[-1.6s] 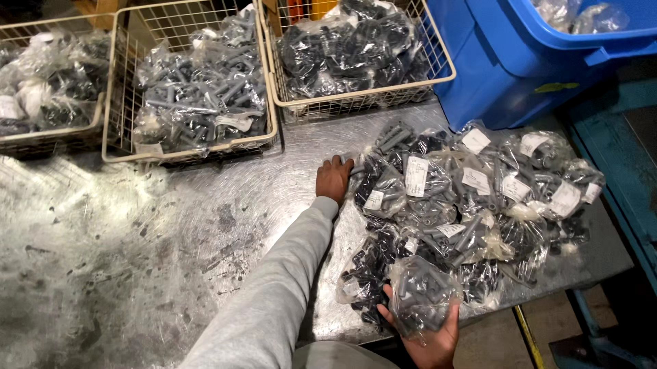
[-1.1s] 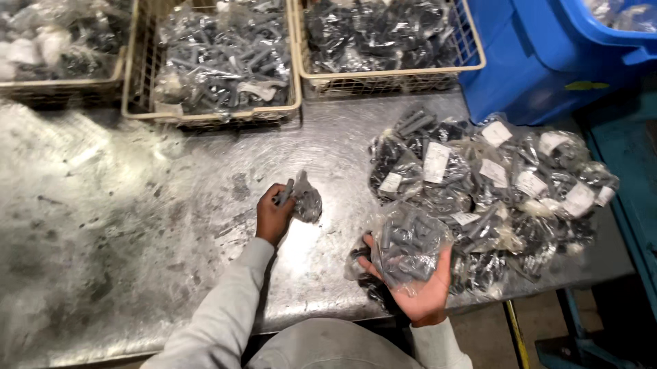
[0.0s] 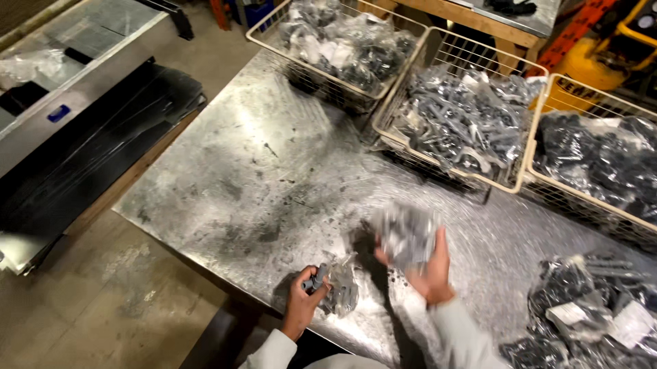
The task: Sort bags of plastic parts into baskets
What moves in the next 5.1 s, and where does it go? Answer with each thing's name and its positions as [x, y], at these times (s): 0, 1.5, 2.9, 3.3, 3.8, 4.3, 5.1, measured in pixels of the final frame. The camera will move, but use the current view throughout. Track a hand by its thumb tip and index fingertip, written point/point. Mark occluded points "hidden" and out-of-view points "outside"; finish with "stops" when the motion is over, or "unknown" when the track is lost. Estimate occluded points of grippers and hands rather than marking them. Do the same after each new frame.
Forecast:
loose gray plastic tube pieces: [316, 278] [387, 256] [349, 262] [349, 263] [347, 260] stops
small knotted bag of gray parts: [340, 290] [443, 357] [436, 296] [463, 325] [449, 349] [443, 323] [443, 310]
left hand: [329, 280]/[323, 285] [384, 245]/[393, 241] [351, 257]/[356, 250] [351, 259]/[355, 253] [350, 258]/[352, 252] [349, 255]/[351, 249] [348, 255]/[349, 247]
right hand: [442, 223]/[403, 209] [472, 354]/[445, 312] [463, 314]/[445, 269] [464, 325]/[454, 278] [482, 359]/[485, 310] [474, 342]/[498, 303] [466, 326]/[505, 296]

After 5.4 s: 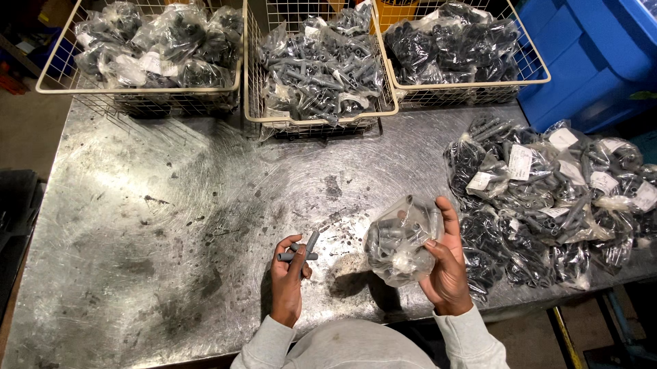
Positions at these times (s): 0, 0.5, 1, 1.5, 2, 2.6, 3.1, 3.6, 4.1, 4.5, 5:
loose gray plastic tube pieces: [302, 251] [302, 250] [286, 259] [306, 245] [336, 252] [410, 135] hidden hidden hidden hidden hidden
small knotted bag of gray parts: [402, 243] [401, 237] outside hidden hidden hidden hidden hidden hidden hidden hidden
labelled bag of black parts: [480, 251] [480, 251] [480, 251] [480, 251] [480, 251] [480, 251] [480, 251] [480, 251] [468, 251] [441, 250] [435, 254]
left hand: [303, 248]/[300, 240] [305, 249]/[301, 239] [289, 258]/[286, 249] [298, 245]/[291, 220] [321, 235]/[324, 216] [291, 251]/[302, 245] [305, 259]/[312, 256] [355, 255]/[358, 257] [450, 261]/[433, 251] [412, 256]/[415, 250] [424, 260]/[439, 243]
right hand: [425, 243]/[438, 199] [424, 236]/[440, 189] outside [330, 226]/[309, 222] [334, 241]/[327, 233] [427, 121]/[418, 114] [391, 42]/[388, 45] [471, 259]/[467, 252] [465, 267]/[480, 275] [457, 261]/[462, 261] [485, 237]/[457, 230]

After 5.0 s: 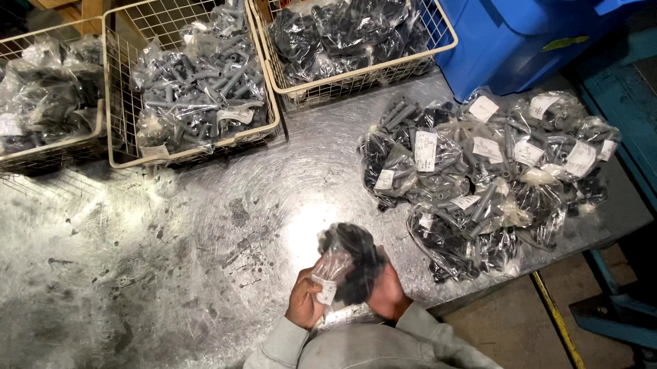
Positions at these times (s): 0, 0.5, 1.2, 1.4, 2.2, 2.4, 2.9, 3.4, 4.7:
labelled bag of black parts: [346, 266] [362, 211] [308, 39] stops
small labelled bag of gray parts: [394, 176] [394, 176] [394, 176] [399, 177] [325, 239] [304, 266] [216, 274] outside hidden
clear bag of black fittings: [375, 157] [375, 157] [375, 157] [375, 157] [375, 157] [375, 157] [375, 157] [375, 157] [368, 183]
left hand: [321, 284]/[337, 261] [325, 232]/[327, 225] [372, 154]/[360, 156] [397, 185]/[382, 176] [317, 229]/[310, 211] [293, 257]/[284, 246] [192, 269]/[201, 265] outside [354, 184]/[356, 181]
right hand: [390, 243]/[365, 237] [399, 177]/[384, 170] [449, 148]/[442, 151] [448, 197]/[441, 194] [339, 221]/[332, 221] [314, 241]/[311, 243] [230, 246]/[227, 259] [104, 140]/[105, 136] [408, 236]/[395, 234]

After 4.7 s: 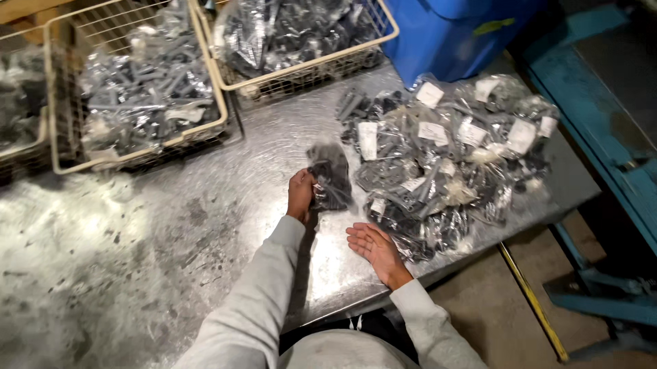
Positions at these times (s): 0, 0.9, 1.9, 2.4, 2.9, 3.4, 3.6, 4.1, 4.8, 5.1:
clear bag of black fittings: [330, 177] [304, 253] [303, 20] [303, 20] [303, 20] [303, 20] [303, 20] [303, 20] hidden hidden
long labelled bag of black parts: [398, 225] [398, 225] [398, 225] [397, 231] [322, 233] [253, 240] [237, 264] [227, 296] [210, 20] [302, 22]
labelled bag of long gray tubes: [422, 191] [422, 191] [422, 191] [422, 191] [422, 191] [422, 191] [422, 191] [422, 191] [419, 217] [418, 227]
left hand: [314, 179]/[317, 176] [262, 264]/[268, 258] [351, 177]/[346, 175] [380, 221]/[372, 210] [295, 221]/[288, 219] [169, 247]/[204, 205] [157, 269]/[194, 226] [144, 318]/[176, 291] outside/[63, 66] [163, 159]/[194, 147]
right hand: [366, 225]/[355, 224] [319, 227]/[329, 234] [436, 183]/[437, 179] [396, 253]/[419, 236] [350, 225]/[351, 220] [318, 199]/[286, 201] [306, 211]/[273, 209] [262, 254]/[244, 269] [263, 21]/[233, 20] [354, 148]/[348, 142]

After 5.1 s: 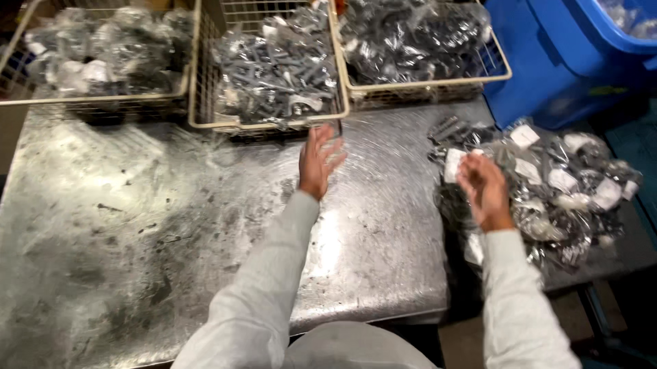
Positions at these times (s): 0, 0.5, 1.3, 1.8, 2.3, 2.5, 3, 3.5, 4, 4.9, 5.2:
labelled bag of long gray tubes: [488, 260] [488, 264] [452, 246] [443, 234] [430, 237] [428, 241] [418, 240] [364, 250] [309, 166] [272, 29] [272, 29]
labelled bag of gray tubes: [458, 167] [458, 167] [458, 167] [458, 167] [458, 167] [458, 167] [458, 167] [458, 167] [458, 167] [466, 176] [445, 186]
left hand: [310, 128]/[326, 125] [413, 241]/[414, 241] [443, 235]/[432, 218] [438, 242]/[422, 225] [424, 241]/[411, 230] [416, 244]/[406, 235] [405, 242]/[395, 233] [346, 256]/[339, 245] [287, 176]/[271, 162] [375, 254]/[376, 250] [397, 262]/[397, 258]
right hand: [481, 159]/[470, 153] [478, 269]/[507, 259] [476, 259]/[475, 245] [475, 244]/[473, 215] [464, 248]/[461, 220] [463, 251]/[457, 225] [450, 250]/[446, 225] [387, 254]/[381, 242] [340, 158]/[327, 158] [486, 205]/[500, 196] [450, 188]/[465, 179]

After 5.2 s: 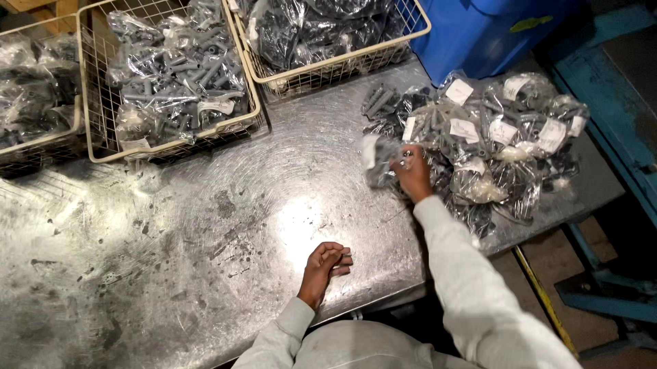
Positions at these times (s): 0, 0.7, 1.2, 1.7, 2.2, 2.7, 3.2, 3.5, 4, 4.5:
labelled bag of gray tubes: [384, 161] [308, 250] [145, 54] hidden hidden hidden hidden hidden hidden hidden
small knotted bag of gray fittings: [405, 178] [405, 178] [409, 177] [413, 176] [372, 198] [299, 257] [207, 259] outside hidden hidden
left hand: [340, 252]/[342, 248] [302, 252]/[293, 238] [134, 115]/[90, 100] [289, 241]/[290, 233] [319, 230]/[322, 219] [274, 254]/[275, 247] [162, 273]/[176, 264] outside [210, 230]/[203, 221] [343, 254]/[345, 249]
right hand: [386, 163]/[401, 149] [326, 247]/[325, 235] [232, 85]/[243, 55] [401, 193]/[414, 169] [387, 198]/[385, 190] [315, 231]/[306, 238] [204, 235]/[208, 240] outside/[4, 113] [269, 209]/[263, 208] [440, 226]/[462, 215]

